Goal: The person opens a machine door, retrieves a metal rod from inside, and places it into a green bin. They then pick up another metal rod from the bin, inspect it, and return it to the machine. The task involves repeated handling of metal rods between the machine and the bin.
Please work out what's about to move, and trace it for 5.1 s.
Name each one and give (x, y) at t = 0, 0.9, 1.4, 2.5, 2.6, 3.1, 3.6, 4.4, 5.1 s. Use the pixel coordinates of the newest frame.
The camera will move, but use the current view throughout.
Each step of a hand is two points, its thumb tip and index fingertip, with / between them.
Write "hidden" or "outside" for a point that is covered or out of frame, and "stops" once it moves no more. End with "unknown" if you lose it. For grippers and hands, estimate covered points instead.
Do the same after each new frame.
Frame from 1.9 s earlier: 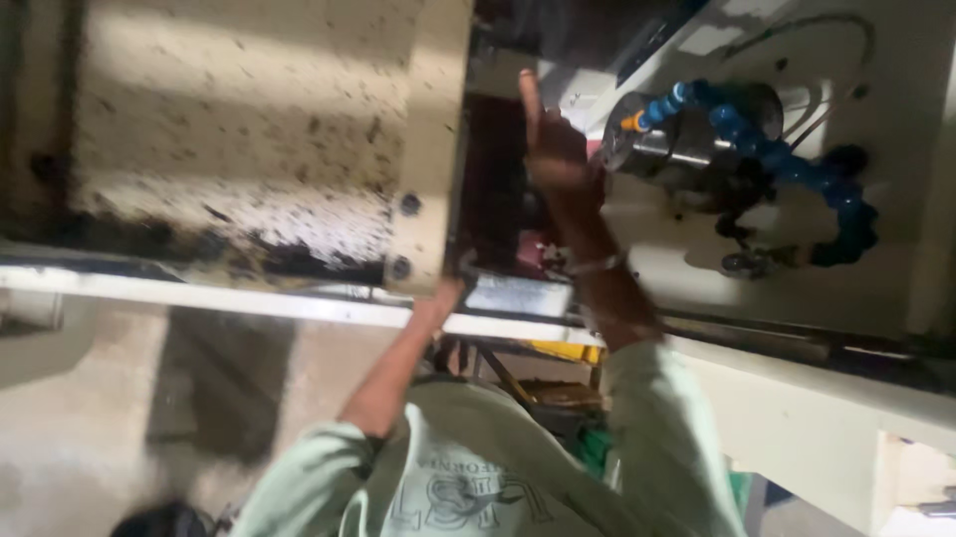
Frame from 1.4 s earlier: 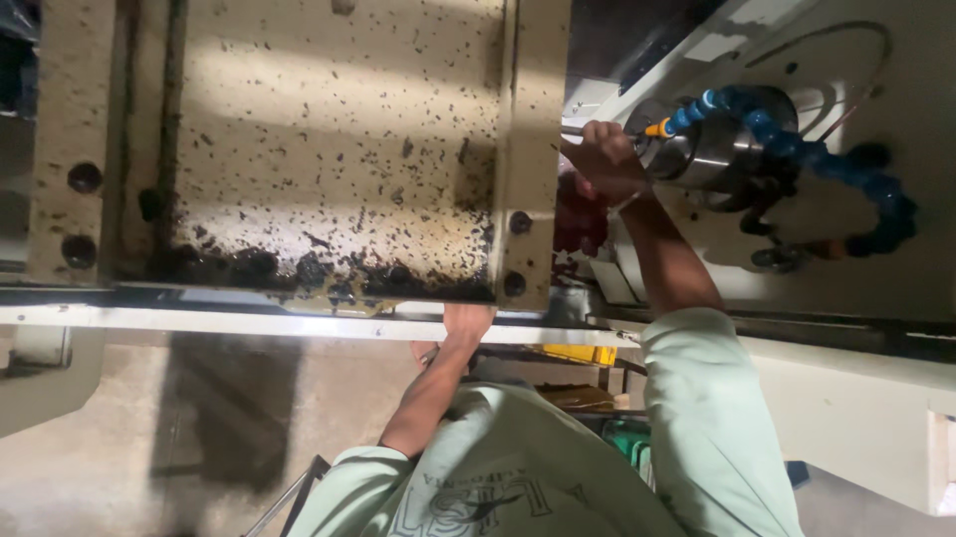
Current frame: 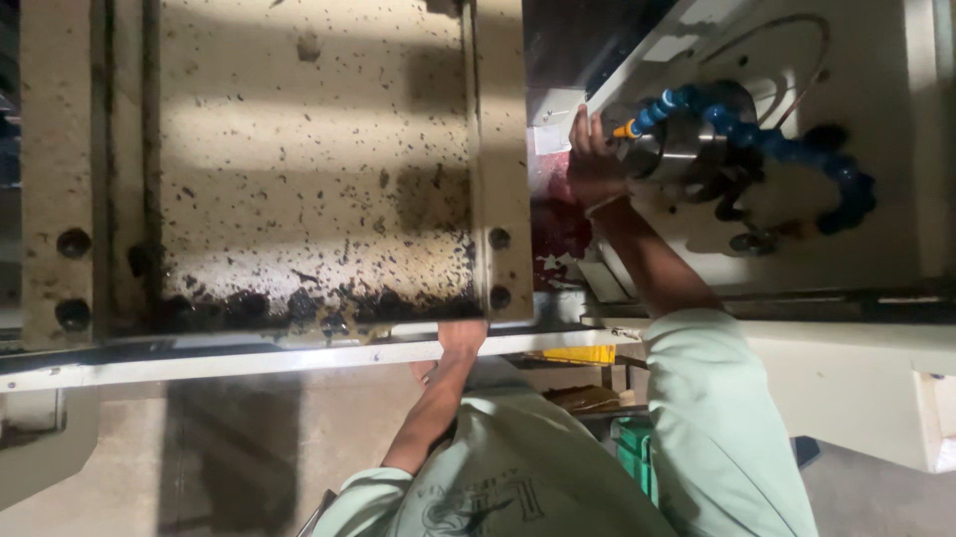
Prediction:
cream sliding machine door with red warning labels: hidden (809, 269) (809, 269) (758, 278) (760, 284) (727, 251) (584, 276) (470, 265) (545, 239)
cream sliding machine door with handle: hidden outside outside outside outside outside (95, 260) (170, 344) (300, 401)
shiny machined metal rod: hidden (490, 370) (738, 329) (749, 320) (745, 326) (552, 338) (435, 357) (391, 378) outside
shiny machined metal rod: hidden hidden (45, 513) outside outside (146, 362) (313, 398) (270, 455) outside
small metal gauge: hidden hidden hidden hidden hidden (166, 403) (307, 417) (331, 459) outside
left hand: (484, 299)/(477, 289) (468, 378)/(468, 368) outside outside outside (171, 378)/(164, 352) (339, 396)/(314, 357) (301, 440)/(282, 379) (520, 536)/(524, 532)
right hand: (579, 153)/(586, 132) (475, 378)/(475, 359) (711, 313)/(735, 298) (740, 315)/(732, 295) (733, 317)/(726, 304) (547, 336)/(538, 322) (413, 365)/(407, 359) (374, 393)/(377, 373) (540, 536)/(528, 528)

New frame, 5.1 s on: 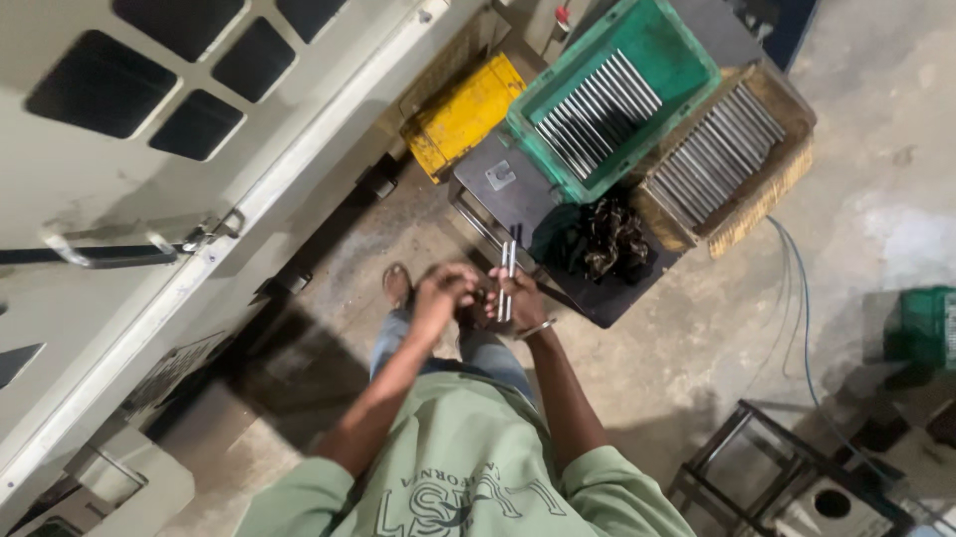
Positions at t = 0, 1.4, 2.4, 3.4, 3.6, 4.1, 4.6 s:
shiny machined metal rod: (511, 277) (442, 222) (464, 242) (477, 240) (479, 242) (485, 259) (476, 242)
shiny machined metal rod: (502, 282) (431, 219) (456, 238) (464, 237) (463, 236) (465, 248) (456, 236)
small metal gauge: (463, 289) (405, 206) (450, 236) stops
left hand: (468, 275)/(472, 270) (425, 182)/(433, 183) (467, 220)/(478, 217) (487, 205)/(486, 214) (494, 214)/(484, 217) (473, 195)/(480, 194) (483, 206)/(480, 220)
right hand: (497, 264)/(486, 266) (433, 229)/(431, 247) (445, 246)/(455, 242) (464, 237)/(485, 257) (464, 238)/(480, 255) (461, 253)/(473, 267) (456, 241)/(453, 239)

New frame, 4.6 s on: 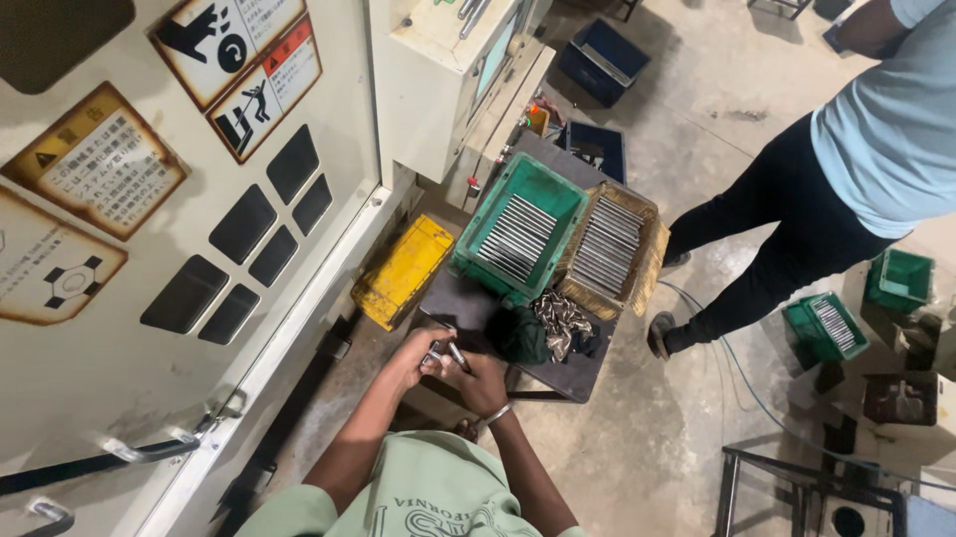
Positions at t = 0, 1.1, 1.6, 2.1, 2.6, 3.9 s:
shiny machined metal rod: (459, 357) (478, 378) (461, 346) (459, 343) (459, 353) (474, 333)
shiny machined metal rod: (441, 357) (452, 366) (448, 347) (443, 348) (441, 357) (453, 336)
small metal gauge: (430, 358) (415, 335) (440, 350) (431, 352) (429, 357) (441, 337)
left hand: (454, 326)/(455, 339) (436, 306)/(437, 311) (469, 322)/(467, 326) (450, 320)/(453, 323) (451, 324)/(445, 334) (458, 303)/(461, 315)
right hand: (443, 360)/(437, 360) (461, 368)/(464, 375) (447, 347)/(448, 345) (448, 350)/(453, 356) (445, 354)/(450, 359) (457, 336)/(460, 343)

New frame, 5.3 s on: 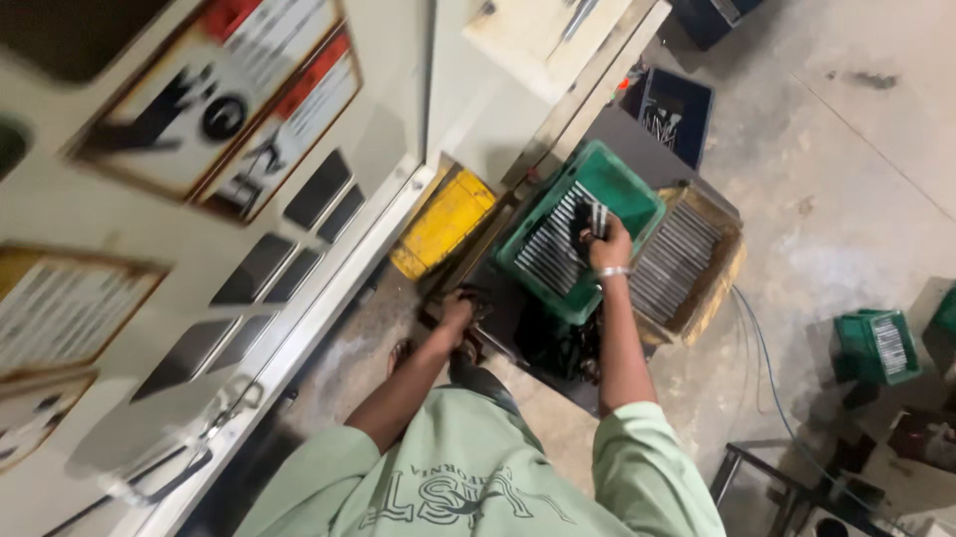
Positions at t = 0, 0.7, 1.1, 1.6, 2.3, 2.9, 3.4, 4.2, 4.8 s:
small metal gauge: (475, 306) hidden hidden (487, 287) (486, 290) stops
dark green and patterned rag: (565, 346) (565, 346) (565, 346) (565, 346) (565, 346) (565, 346) (565, 346) (584, 354) (534, 304)
left hand: (479, 290)/(487, 274) (490, 289)/(478, 292) (488, 282)/(482, 278) (503, 266)/(493, 257) (490, 275)/(483, 266) (480, 285)/(477, 277) (466, 292)/(467, 286) (509, 313)/(508, 323) (539, 309)/(561, 303)
right hand: (583, 215)/(594, 193) (586, 205)/(588, 202) (588, 211)/(585, 206) (549, 212)/(545, 208) (533, 230)/(525, 219) (521, 240)/(512, 234) (630, 311)/(649, 294) (607, 353)/(616, 337) (559, 295)/(566, 275)

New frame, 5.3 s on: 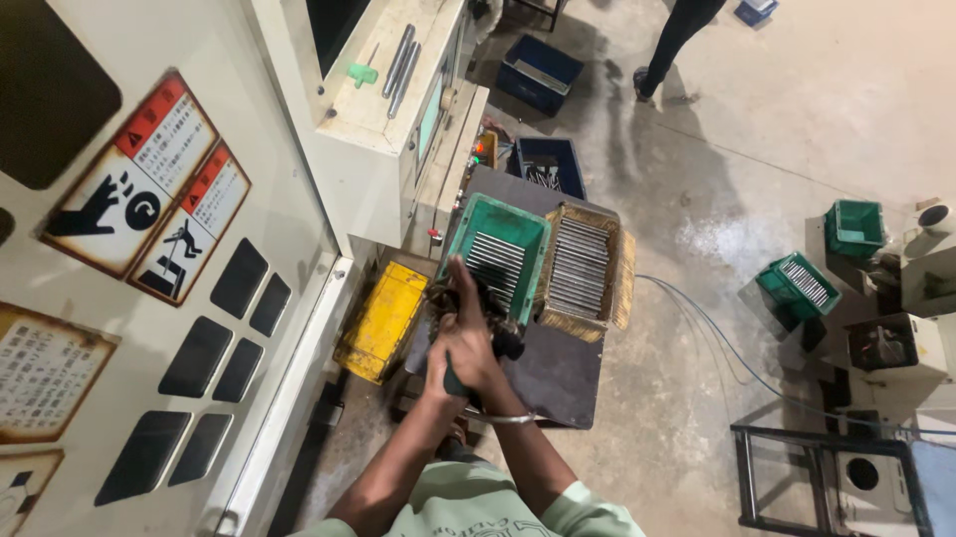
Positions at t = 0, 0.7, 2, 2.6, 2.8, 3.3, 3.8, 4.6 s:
dark green and patterned rag: (471, 328) (405, 315) (450, 348) (475, 352) (423, 374) (525, 368) (545, 356) (530, 344)
left hand: (454, 320)/(483, 310) (424, 325)/(401, 313) (430, 337)/(453, 329) (397, 322)/(413, 322) (424, 335)/(452, 337) (505, 358)/(517, 359) (558, 326)/(556, 339) (512, 356)/(514, 355)
right hand: (442, 315)/(462, 259) (470, 334)/(467, 318) (432, 357)/(446, 333) (521, 328)/(502, 315) (407, 382)/(428, 359) (540, 340)/(544, 342) (568, 355)/(578, 340) (538, 346)/(543, 327)

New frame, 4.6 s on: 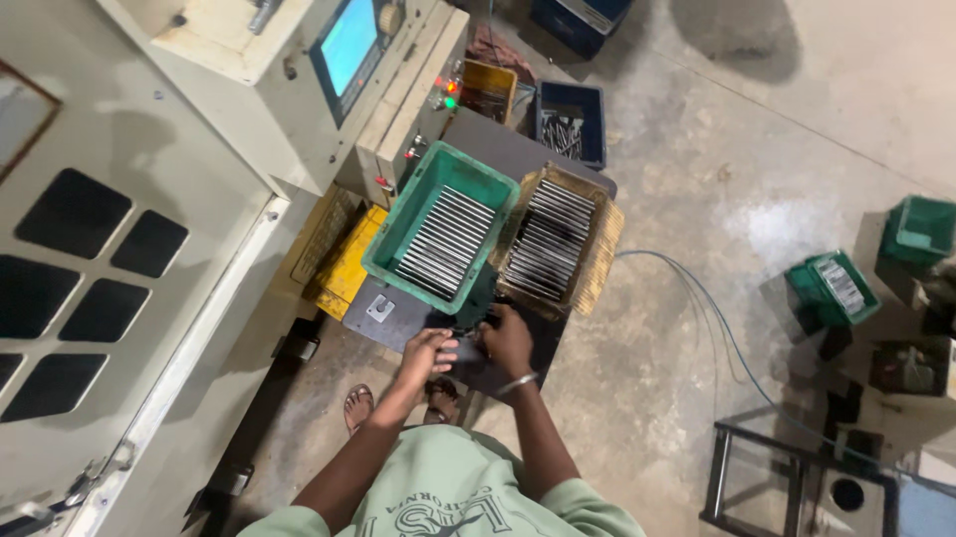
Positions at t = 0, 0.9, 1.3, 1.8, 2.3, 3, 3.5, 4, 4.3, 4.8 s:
pair of dull steel rods: hidden hidden hidden hidden (560, 199) (572, 195) (567, 231) (511, 267) (435, 270) (309, 349)
left hand: (448, 327)/(455, 326) (468, 255)/(456, 239) (468, 256)/(457, 245) (465, 261)/(459, 256) (465, 262)/(459, 262) (466, 261)/(460, 263) (466, 256)/(460, 258) (472, 268)/(464, 251) (426, 289)/(420, 274) (295, 388)/(282, 374)
right hand: (478, 321)/(490, 300) (538, 238)/(555, 208) (533, 237)/(552, 196) (540, 230)/(544, 205) (543, 214)/(554, 187) (558, 186)/(567, 187) (554, 210)/(568, 205) (526, 251)/(520, 243) (463, 247)/(443, 244) (335, 314)/(317, 308)

